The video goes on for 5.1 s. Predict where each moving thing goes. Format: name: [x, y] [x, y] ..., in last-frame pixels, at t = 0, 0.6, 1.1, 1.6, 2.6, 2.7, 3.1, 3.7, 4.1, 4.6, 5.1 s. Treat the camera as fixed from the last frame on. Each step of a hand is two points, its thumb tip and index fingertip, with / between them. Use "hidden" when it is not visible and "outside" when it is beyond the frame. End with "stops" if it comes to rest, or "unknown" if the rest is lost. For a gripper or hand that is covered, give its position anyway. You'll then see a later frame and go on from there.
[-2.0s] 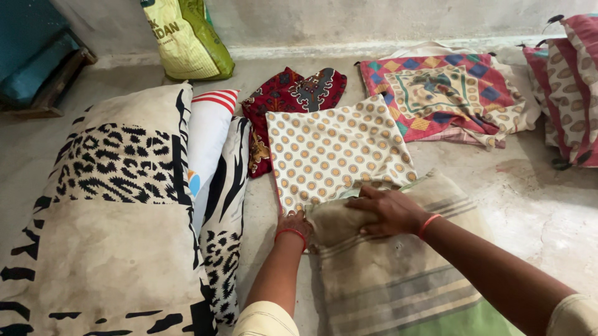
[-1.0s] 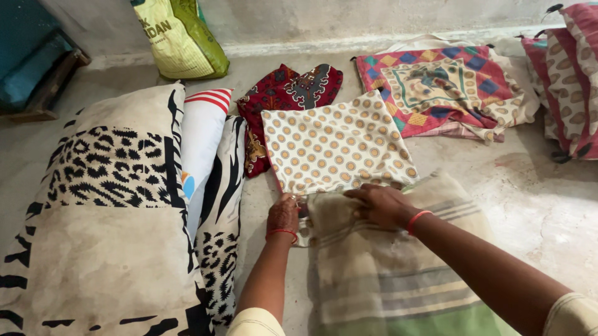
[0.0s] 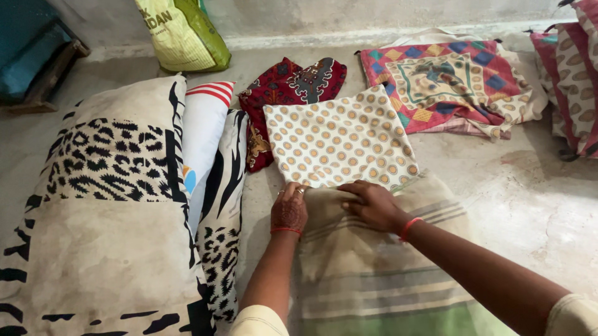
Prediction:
beige and green striped cushion: [388, 264] [385, 262] [391, 258] [382, 255] [376, 256] [376, 259] [380, 262] [375, 266] [377, 262] [378, 258] [381, 258]
white cushion cover with tan dots: [338, 144] [339, 145] [340, 144] [330, 145] [343, 150] [345, 152] [350, 157] [345, 156] [350, 156] [346, 153] [352, 155]
left hand: [299, 197]/[305, 187] [310, 193]/[310, 188] [339, 183]/[336, 182] [338, 168]/[338, 159] [360, 188]/[364, 182] [353, 188]/[356, 181] [310, 188]/[310, 178] [290, 214]/[276, 220] [285, 212]/[279, 216] [280, 221]/[273, 226] [286, 211]/[286, 217]
right hand: [345, 206]/[340, 189] [405, 180]/[417, 168] [418, 182]/[420, 165] [401, 186]/[393, 178] [422, 185]/[425, 173] [425, 192]/[424, 178] [431, 199]/[427, 183] [425, 197]/[431, 189] [431, 194]/[437, 191] [420, 189]/[413, 179] [304, 259]/[295, 233]

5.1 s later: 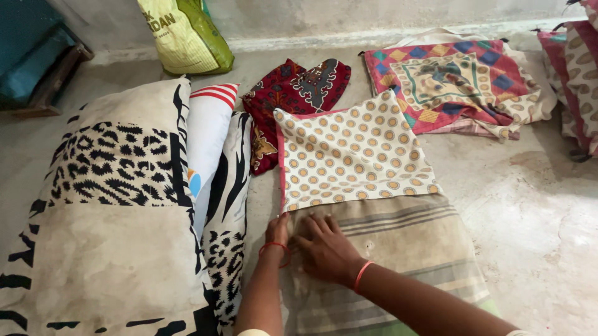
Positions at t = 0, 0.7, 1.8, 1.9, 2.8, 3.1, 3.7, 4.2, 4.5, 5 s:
beige and green striped cushion: [385, 261] [386, 259] [393, 259] [391, 260] [387, 262] [390, 256] [389, 248] [389, 248] [389, 249] [384, 252]
left hand: [286, 213]/[286, 219] [289, 233]/[281, 242] [365, 209]/[367, 196] [363, 214]/[372, 202] [433, 228]/[418, 204] [426, 216]/[412, 182] [431, 189]/[422, 167] [414, 201]/[413, 191] [362, 223]/[353, 210] [304, 221]/[284, 221]
right hand: [306, 263]/[296, 236] [324, 231]/[316, 208] [435, 202]/[439, 184] [433, 202]/[436, 185] [440, 216]/[442, 204] [435, 210]/[435, 185] [427, 201]/[423, 178] [423, 198]/[424, 191] [427, 206]/[426, 194] [425, 208]/[431, 195]

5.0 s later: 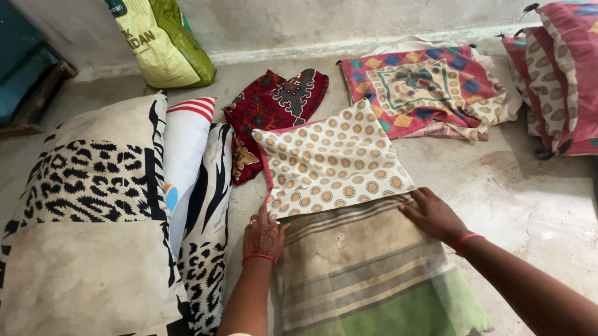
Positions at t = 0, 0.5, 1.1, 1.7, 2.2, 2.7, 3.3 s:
beige and green striped cushion: [364, 252] [358, 252] [369, 249] [371, 241] [356, 247] [363, 246] [361, 244]
left hand: [287, 225]/[269, 226] [270, 227]/[267, 224] [267, 225]/[269, 220] [276, 237]/[284, 241] [273, 235]/[274, 230] [301, 211]/[274, 225] [293, 222]/[277, 229]
right hand: [401, 207]/[408, 194] [391, 202]/[386, 188] [310, 239]/[309, 212] [324, 209]/[317, 195] [311, 234]/[308, 217] [423, 186]/[420, 187] [408, 197]/[407, 204]

